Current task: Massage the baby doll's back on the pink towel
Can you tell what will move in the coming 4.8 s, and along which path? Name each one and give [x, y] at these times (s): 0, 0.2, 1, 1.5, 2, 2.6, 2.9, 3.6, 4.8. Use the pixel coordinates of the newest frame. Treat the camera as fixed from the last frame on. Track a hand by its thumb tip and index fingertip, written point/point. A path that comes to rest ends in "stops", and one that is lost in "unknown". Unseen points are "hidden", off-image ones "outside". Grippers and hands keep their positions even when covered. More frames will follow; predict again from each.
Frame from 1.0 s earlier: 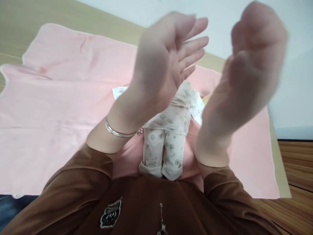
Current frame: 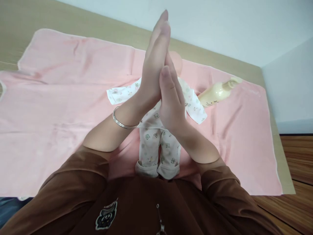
baby doll in white pajamas: [159, 116] [159, 116] [159, 116] [159, 116] [164, 112] [163, 112] [162, 112] [161, 113] [164, 111]
left hand: [158, 34]/[172, 12] [172, 45]/[171, 18] [165, 55]/[173, 56] [168, 76]/[175, 76] [161, 85]/[161, 78] [158, 86]/[161, 80] [159, 85]/[161, 80] [161, 83]/[162, 80] [166, 84]/[165, 77]
right hand: [167, 61]/[150, 29] [175, 55]/[156, 26] [167, 66]/[157, 63] [170, 83]/[161, 79] [172, 87]/[167, 78] [164, 93]/[162, 79] [163, 96]/[168, 81] [161, 99]/[162, 83] [177, 83]/[176, 77]

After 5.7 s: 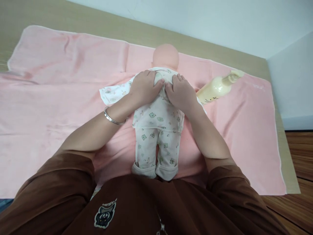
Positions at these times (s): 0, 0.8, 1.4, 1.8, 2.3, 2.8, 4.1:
left hand: [162, 81]/[158, 81] [161, 83]/[159, 81] [158, 77]/[157, 80] [159, 87]/[162, 85] [158, 78]/[161, 77] [160, 81]/[156, 78] [157, 79]/[154, 77]
right hand: [167, 82]/[171, 81] [168, 81]/[169, 82] [164, 89]/[166, 81] [166, 82]/[172, 81] [165, 90]/[168, 82] [166, 83]/[171, 79] [165, 89]/[168, 79]

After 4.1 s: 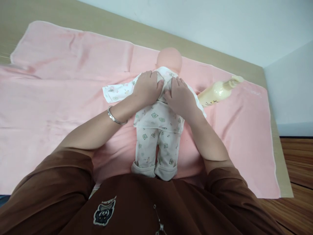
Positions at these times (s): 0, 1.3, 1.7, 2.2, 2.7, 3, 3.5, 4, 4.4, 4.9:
left hand: [160, 81]/[158, 79] [159, 82]/[161, 85] [164, 87]/[164, 80] [161, 84]/[161, 83] [165, 82]/[159, 79] [165, 82]/[157, 80] [157, 79]/[158, 77] [157, 81]/[158, 78] [159, 80]/[158, 78] [159, 80]/[158, 78]
right hand: [168, 90]/[171, 81] [166, 91]/[173, 78] [171, 83]/[173, 81] [166, 92]/[172, 79] [169, 84]/[173, 84] [168, 84]/[174, 84] [173, 81]/[168, 69] [168, 88]/[165, 72] [167, 90]/[165, 73] [164, 91]/[164, 75]

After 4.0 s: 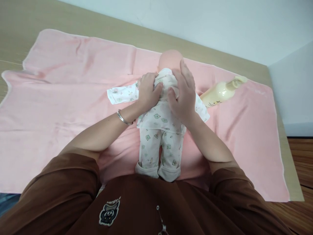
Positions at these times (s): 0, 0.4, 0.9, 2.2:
left hand: [159, 83]/[160, 80] [161, 82]/[160, 80] [161, 82]/[161, 79] [236, 43]/[239, 73]
right hand: [170, 89]/[168, 74] [170, 92]/[167, 75] [167, 92]/[166, 77] [257, 40]/[224, 58]

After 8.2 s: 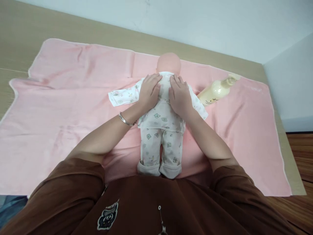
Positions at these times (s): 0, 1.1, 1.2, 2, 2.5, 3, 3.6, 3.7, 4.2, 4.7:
left hand: [160, 84]/[164, 78] [158, 82]/[163, 80] [157, 82]/[162, 80] [158, 81]/[160, 76] [164, 92]/[164, 80] [166, 91]/[162, 81] [163, 84]/[163, 79] [167, 89]/[165, 80] [161, 85]/[164, 83] [168, 92]/[167, 83]
right hand: [171, 91]/[170, 79] [163, 96]/[166, 80] [159, 103]/[159, 86] [167, 91]/[164, 78] [169, 87]/[175, 78] [172, 86]/[175, 79] [167, 94]/[168, 83] [172, 87]/[173, 82] [169, 91]/[174, 80] [174, 84]/[175, 79]

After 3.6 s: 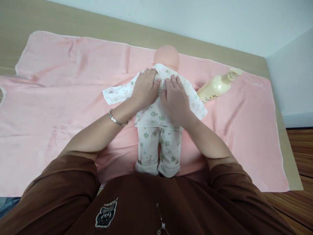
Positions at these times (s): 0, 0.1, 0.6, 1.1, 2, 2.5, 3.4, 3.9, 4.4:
left hand: [160, 80]/[160, 74] [164, 86]/[162, 76] [158, 81]/[161, 79] [165, 88]/[164, 79] [163, 79]/[160, 74] [163, 79]/[158, 75] [166, 84]/[165, 81] [157, 80]/[157, 77] [162, 87]/[161, 82]
right hand: [164, 91]/[166, 79] [170, 84]/[171, 78] [166, 88]/[172, 75] [172, 80]/[173, 75] [167, 80]/[171, 78] [169, 80]/[171, 79] [168, 78]/[171, 77] [167, 87]/[167, 87] [167, 80]/[170, 80]

